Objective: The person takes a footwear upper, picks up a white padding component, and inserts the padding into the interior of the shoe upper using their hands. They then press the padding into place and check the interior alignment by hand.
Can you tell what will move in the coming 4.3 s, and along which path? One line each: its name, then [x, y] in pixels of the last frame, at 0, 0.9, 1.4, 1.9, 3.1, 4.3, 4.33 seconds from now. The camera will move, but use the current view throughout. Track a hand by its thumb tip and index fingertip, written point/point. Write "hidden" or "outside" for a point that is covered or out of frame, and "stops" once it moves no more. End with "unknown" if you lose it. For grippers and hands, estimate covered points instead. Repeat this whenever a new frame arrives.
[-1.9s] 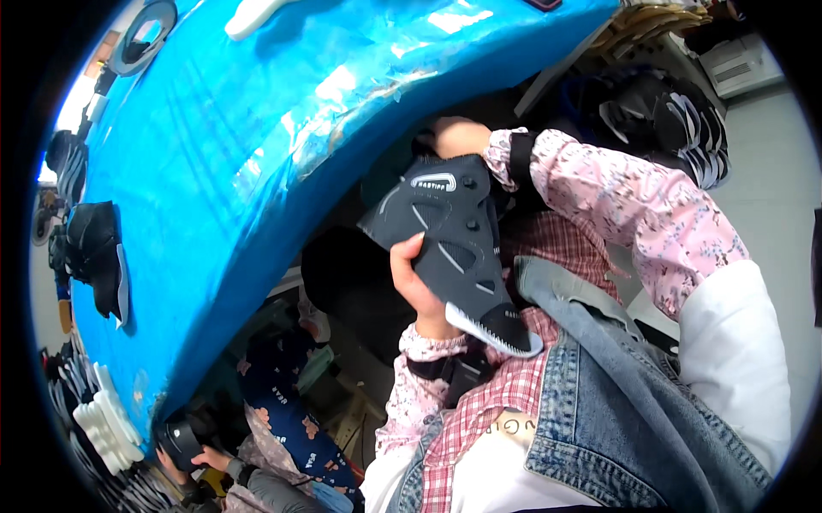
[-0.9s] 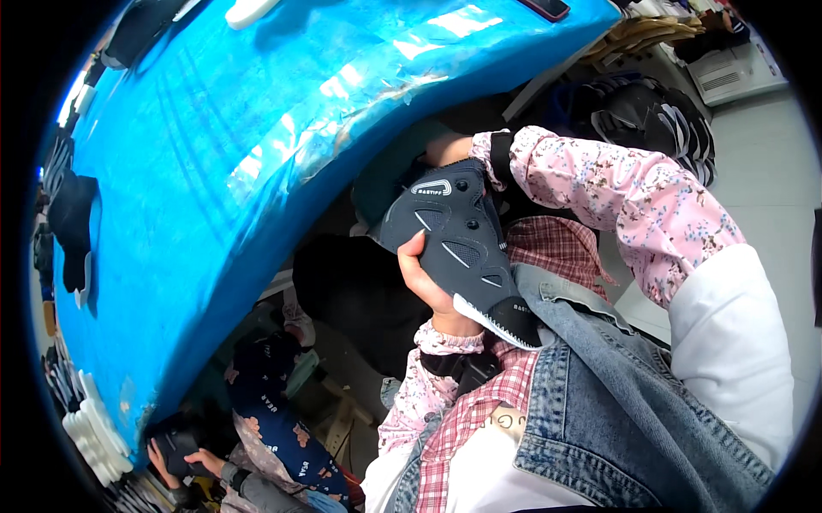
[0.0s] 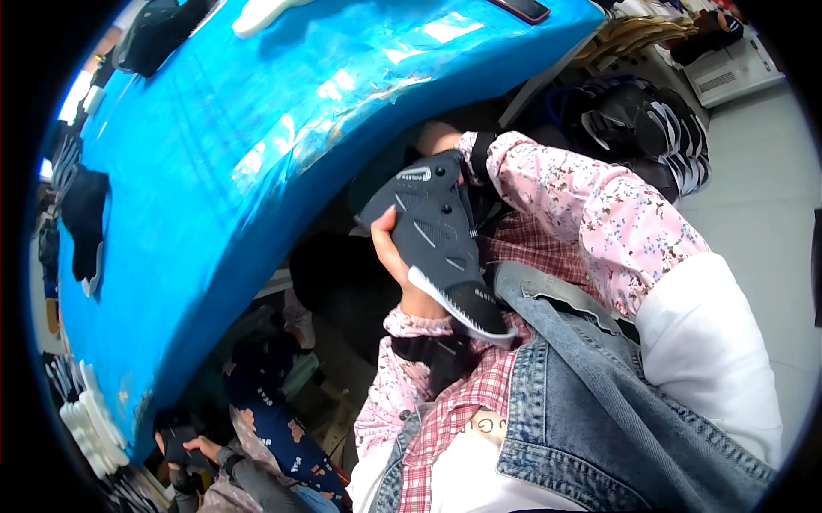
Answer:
black shoe upper: [434, 237] [428, 243] [405, 225] [405, 226] [443, 196] [342, 15] [345, 33]
left hand: [389, 208]/[425, 183] [397, 232]/[429, 208] [345, 181]/[384, 178] [348, 199]/[378, 193] [372, 311]/[373, 241] [351, 56]/[334, 13] [385, 64]/[351, 14]
right hand: [418, 153]/[420, 147] [423, 171]/[402, 160] [449, 114]/[448, 127] [456, 122]/[460, 117] [494, 41]/[469, 56] [435, 121]/[422, 93] [441, 121]/[426, 90]

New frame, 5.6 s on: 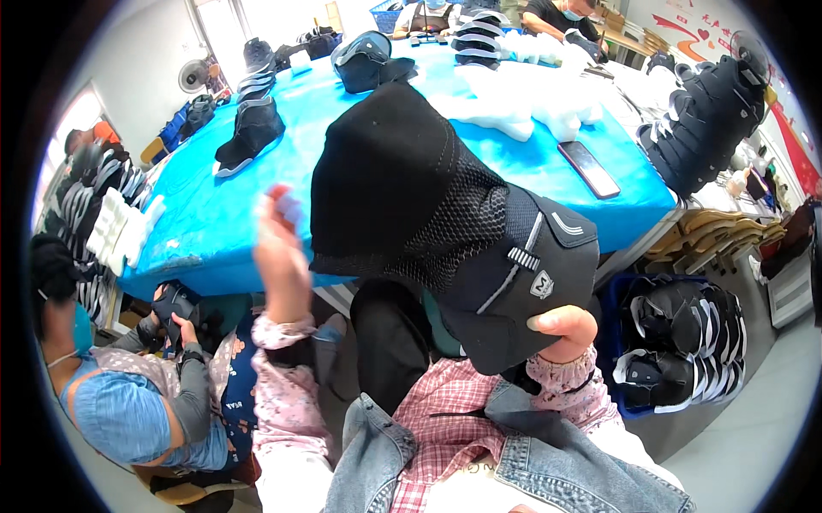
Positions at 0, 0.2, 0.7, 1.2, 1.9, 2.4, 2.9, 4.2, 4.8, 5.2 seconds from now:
black shoe upper: [456, 231] [443, 225] [454, 190] [500, 208] [518, 190] [516, 176] [462, 166] [488, 234] [498, 226] [485, 237]
left hand: [291, 201]/[311, 191] [346, 137]/[356, 123] [393, 83]/[386, 84] [448, 140]/[447, 148] [509, 247]/[479, 161] [507, 280]/[504, 238] [468, 160]/[452, 159] [428, 222]/[433, 236] [456, 169]/[440, 150] [461, 156]/[447, 135]
right hand: [560, 321]/[502, 255] [566, 308]/[501, 241] [580, 272]/[526, 199] [534, 300]/[523, 269] [551, 265]/[521, 227] [527, 263]/[532, 206] [501, 241]/[491, 192] [555, 262]/[522, 261] [567, 270]/[540, 269] [562, 274]/[532, 281]

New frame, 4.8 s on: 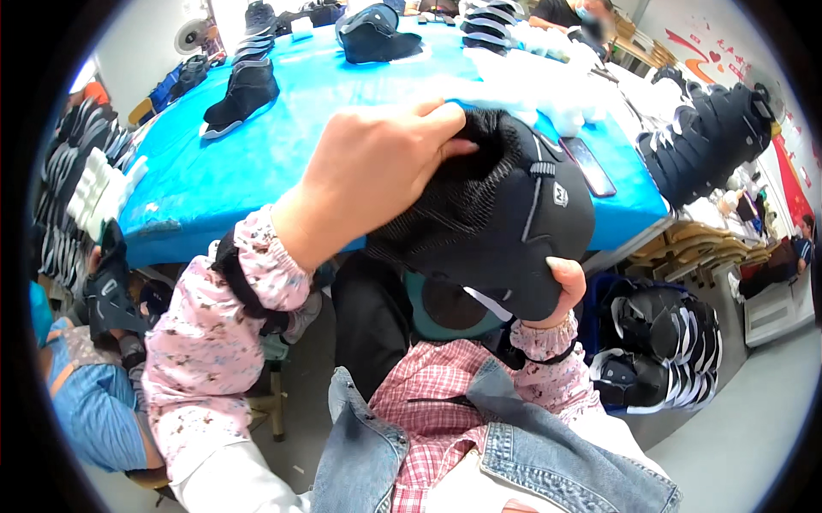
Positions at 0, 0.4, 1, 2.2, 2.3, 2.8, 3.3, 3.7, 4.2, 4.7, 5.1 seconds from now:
black shoe upper: [495, 212] [481, 221] [477, 207] [393, 62] [405, 77] [404, 115] [381, 87] [366, 85] [400, 120] [394, 122] [407, 117]
left hand: [460, 148]/[445, 127] [465, 136]/[453, 113] [493, 263]/[463, 183] [404, 163]/[392, 146] [395, 165]/[389, 151] [376, 182]/[393, 160] [336, 93]/[345, 71] [347, 97]/[353, 76] [387, 153]/[404, 125] [382, 151]/[385, 119] [381, 119]/[412, 112]
right hand: [557, 262]/[531, 259] [553, 266]/[524, 270] [523, 243]/[482, 230] [498, 203]/[516, 173] [456, 190]/[462, 156] [422, 181]/[412, 169] [420, 91]/[413, 66] [446, 226]/[448, 178] [416, 163]/[420, 134] [403, 166]/[414, 140] [390, 173]/[396, 151]

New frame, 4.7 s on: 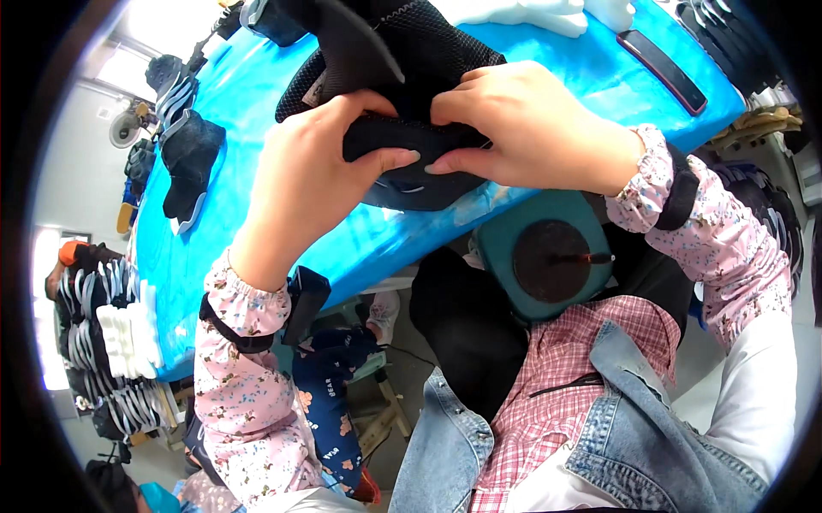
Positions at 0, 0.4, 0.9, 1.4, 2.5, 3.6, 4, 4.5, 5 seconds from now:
black shoe upper: [398, 103] [418, 91] [426, 110] [397, 95] [406, 105] [415, 108] [419, 108] [417, 100] [393, 107]
left hand: [403, 158]/[381, 105] [376, 120]/[424, 81] [366, 132]/[369, 114] [375, 89]/[368, 79] [404, 172]/[390, 135] [394, 176]/[382, 147] [409, 177]/[406, 141] [444, 187]/[438, 145] [449, 185]/[430, 155]
right hand: [448, 165]/[444, 117] [435, 187]/[429, 153] [450, 222]/[412, 192] [451, 205]/[411, 181] [415, 100]/[435, 65] [408, 118]/[420, 110] [434, 139]/[433, 124] [440, 129]/[427, 113] [433, 139]/[423, 134]

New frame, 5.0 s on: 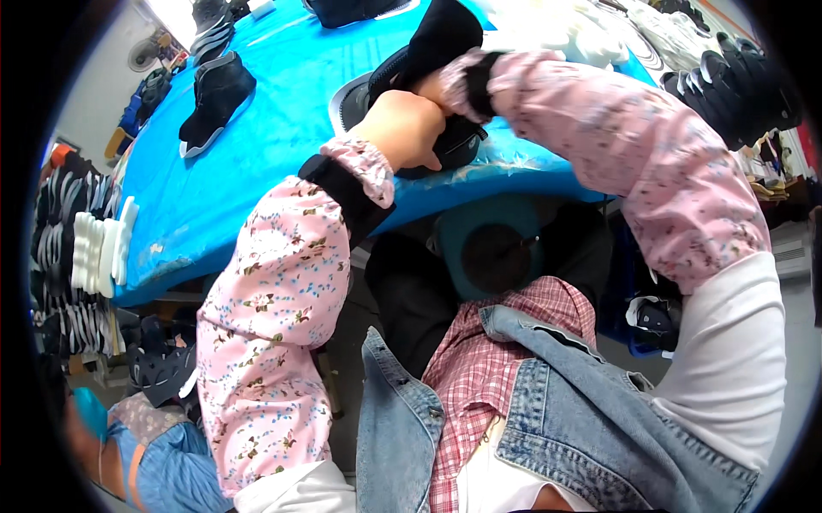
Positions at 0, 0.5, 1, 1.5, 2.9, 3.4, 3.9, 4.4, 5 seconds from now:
black shoe upper: [417, 96] [451, 36] [519, 101] [521, 100] [590, 114] [584, 111] [603, 125] [620, 119] [600, 130]
left hand: [441, 163]/[433, 138] [442, 155]/[416, 117] [450, 134]/[466, 62] [486, 127]/[500, 102] [509, 45]/[504, 38] outside [597, 207]/[567, 145] [601, 168]/[594, 78] [571, 72]/[543, 23]
right hand: [439, 127]/[432, 123] [645, 95]/[586, 99] [599, 123]/[550, 107] [624, 162]/[570, 128] [677, 214]/[646, 123] [661, 166]/[635, 128] [659, 167]/[620, 140] [662, 183]/[617, 160] [665, 188]/[625, 138]

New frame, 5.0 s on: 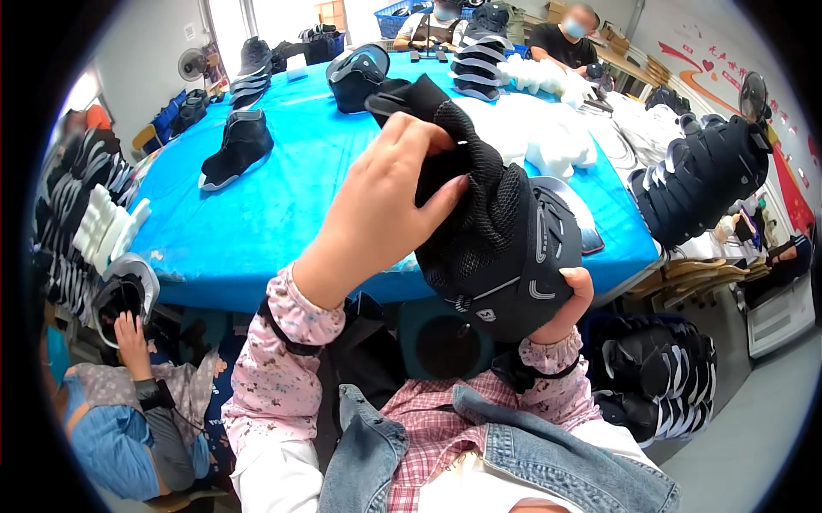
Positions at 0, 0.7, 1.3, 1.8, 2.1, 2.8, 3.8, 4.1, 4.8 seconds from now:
black shoe upper: [498, 224] [489, 237] [487, 235] [502, 231] [527, 229] [501, 224] [475, 207] [494, 203] [505, 189]
left hand: [461, 180]/[445, 143] [431, 215]/[408, 193] [397, 175]/[423, 195] [435, 273]/[451, 215] [389, 260]/[398, 230] [424, 154]/[409, 140] [482, 78]/[463, 61] [482, 81]/[460, 71] [497, 240]/[474, 172]
right hand: [574, 271]/[537, 231] [575, 264]/[536, 235] [578, 275]/[543, 259] [588, 258]/[561, 240] [617, 258]/[604, 241] [590, 250]/[569, 232] [563, 270]/[534, 241] [572, 258]/[545, 235] [556, 240]/[518, 213]

